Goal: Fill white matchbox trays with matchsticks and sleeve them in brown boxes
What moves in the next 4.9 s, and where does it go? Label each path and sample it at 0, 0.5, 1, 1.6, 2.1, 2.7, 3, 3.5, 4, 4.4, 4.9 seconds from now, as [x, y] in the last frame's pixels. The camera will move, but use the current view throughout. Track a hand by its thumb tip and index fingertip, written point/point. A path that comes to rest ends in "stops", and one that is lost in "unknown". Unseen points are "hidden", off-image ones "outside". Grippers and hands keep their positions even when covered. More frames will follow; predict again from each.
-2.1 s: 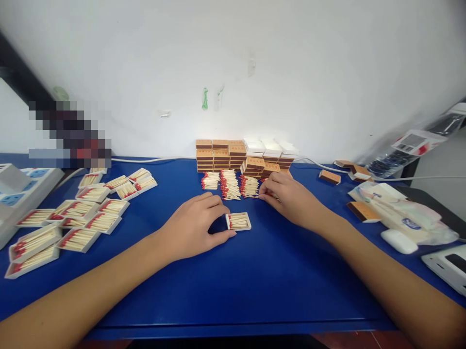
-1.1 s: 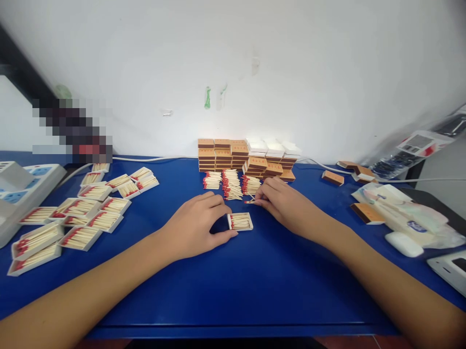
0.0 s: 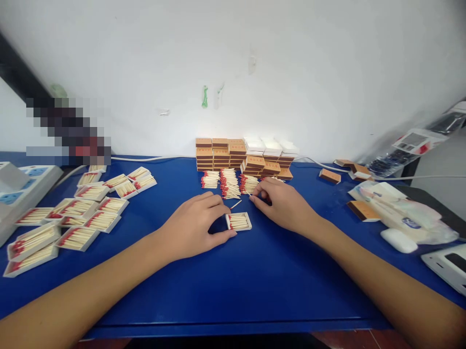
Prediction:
red-tipped matchstick: [237, 205] [237, 205] [242, 207] [239, 218] hidden hidden hidden hidden hidden hidden hidden
red-tipped matchstick: hidden hidden hidden hidden hidden hidden hidden [250, 201] [250, 199] [248, 199] [237, 215]
right hand: [254, 197]/[259, 200] [245, 203]/[246, 207] [248, 202]/[251, 206] [241, 215]/[244, 219] [256, 195]/[252, 195] [254, 194]/[250, 195] [253, 195]/[252, 197] [256, 197]/[258, 201] [254, 197]/[256, 199] [254, 196]/[257, 201] [244, 208]/[244, 212]

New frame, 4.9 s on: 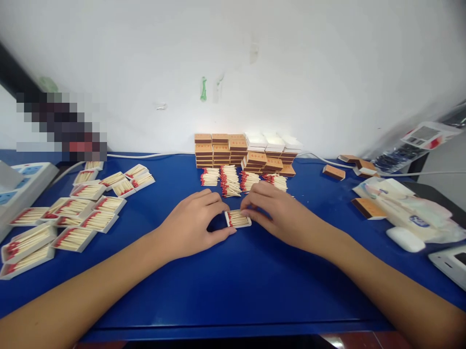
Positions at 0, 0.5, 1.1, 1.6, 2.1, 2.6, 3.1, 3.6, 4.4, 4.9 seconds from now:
red-tipped matchstick: hidden [250, 195] [240, 212] hidden hidden hidden hidden hidden hidden hidden
red-tipped matchstick: hidden hidden hidden hidden [249, 193] [242, 208] hidden hidden hidden hidden
red-tipped matchstick: hidden hidden hidden hidden hidden hidden hidden [249, 194] [242, 215] [239, 213]
right hand: [245, 206]/[245, 211] [254, 193]/[251, 193] [246, 208]/[250, 215] [253, 194]/[252, 193] [255, 192]/[256, 193] [249, 203]/[252, 209] [254, 197]/[251, 196] [255, 192]/[255, 195] [247, 213]/[249, 216] [248, 209]/[247, 213]

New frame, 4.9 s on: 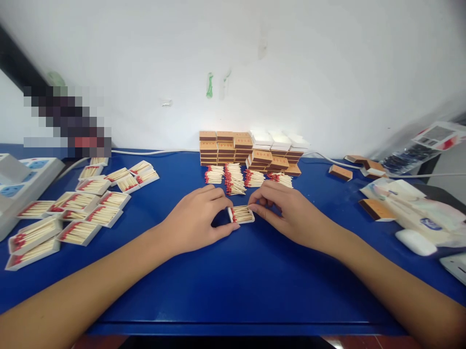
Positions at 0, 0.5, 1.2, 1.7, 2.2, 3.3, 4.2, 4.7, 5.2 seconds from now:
white matchbox tray full of matches: [242, 214] [242, 216] [242, 219] [243, 219] [243, 218] [244, 214] [234, 190] stops
brown matchbox sleeve: [280, 161] [280, 161] [280, 161] [280, 161] [280, 161] [281, 161] [260, 183] stops
left hand: [238, 224]/[234, 212] [239, 224]/[234, 213] [241, 228]/[236, 216] [241, 228]/[236, 215] [241, 228]/[236, 214] [239, 223]/[234, 210] [229, 200]/[227, 189] [233, 203]/[229, 192] [232, 204]/[229, 188]
right hand: [253, 207]/[253, 211] [253, 209]/[253, 214] [252, 213]/[245, 216] [250, 211]/[248, 214] [255, 215]/[241, 219] [282, 161]/[292, 171] [264, 183]/[269, 193] [263, 184]/[263, 192] [262, 184]/[264, 189]

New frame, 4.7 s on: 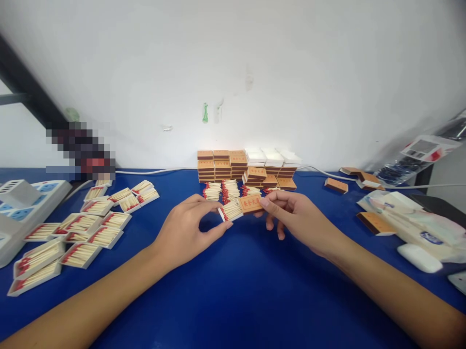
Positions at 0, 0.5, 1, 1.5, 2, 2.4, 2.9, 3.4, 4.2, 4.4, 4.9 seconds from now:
white matchbox tray full of matches: [231, 210] [232, 210] [230, 211] [228, 230] [236, 237] hidden hidden hidden hidden hidden hidden
brown matchbox sleeve: [251, 204] [252, 205] [250, 207] [240, 225] [245, 229] [247, 232] [238, 210] [215, 157] [210, 152] stops
left hand: [229, 222]/[226, 210] [228, 222]/[225, 207] [229, 224]/[224, 207] [239, 251]/[235, 218] [243, 247]/[241, 232] [241, 235]/[240, 236] [232, 221]/[234, 202] [213, 165]/[211, 159] [223, 164]/[216, 156] [224, 163]/[218, 155] [225, 212]/[225, 205]
right hand: [256, 203]/[258, 210] [256, 203]/[260, 206] [258, 203]/[252, 197] [249, 218]/[230, 218] [250, 215]/[232, 214] [252, 215]/[235, 215] [252, 212]/[239, 201] [257, 206]/[247, 203] [256, 212]/[251, 216] [257, 211]/[253, 216] [279, 179]/[279, 185]

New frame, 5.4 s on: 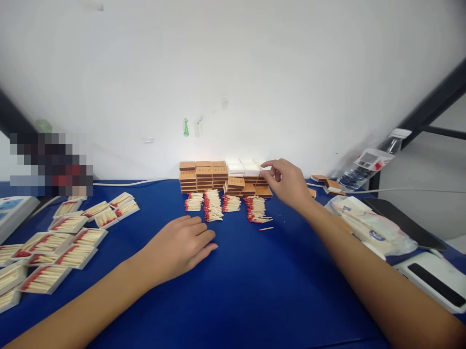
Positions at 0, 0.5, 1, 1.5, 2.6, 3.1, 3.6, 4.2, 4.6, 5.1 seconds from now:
white matchbox tray: [265, 168] [269, 165] [227, 245] [227, 244] [226, 245] [226, 243] [228, 245] stops
red-tipped matchstick: [267, 229] [267, 229] [266, 230] [266, 231] [227, 248] [227, 251] [227, 251] [227, 251] [227, 251] hidden
red-tipped matchstick: hidden hidden hidden hidden hidden hidden hidden [252, 230] [251, 232] [226, 249]
left hand: [216, 244]/[212, 240] [215, 242]/[211, 238] [221, 260]/[217, 232] [231, 264]/[221, 242] [229, 258]/[223, 245] [227, 253]/[223, 237] [228, 257]/[222, 240] stops
right hand: [265, 172]/[263, 169] [272, 168]/[272, 171] [247, 236]/[247, 233] [268, 231]/[274, 234] [232, 245]/[236, 249] [259, 225]/[265, 228] [262, 224]/[266, 227] [254, 229]/[261, 233] [254, 228]/[261, 234] [232, 245]/[236, 250]

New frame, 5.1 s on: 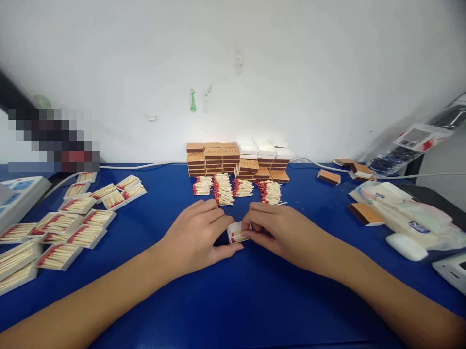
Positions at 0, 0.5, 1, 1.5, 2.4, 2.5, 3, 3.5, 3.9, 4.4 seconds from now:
right hand: [244, 231]/[249, 236] [282, 208]/[285, 211] [265, 209]/[273, 214] [259, 209]/[266, 214] [277, 209]/[281, 213] [277, 209]/[281, 214] [248, 226]/[250, 230] [273, 203]/[273, 208] [275, 208]/[275, 213] [273, 208]/[270, 209]

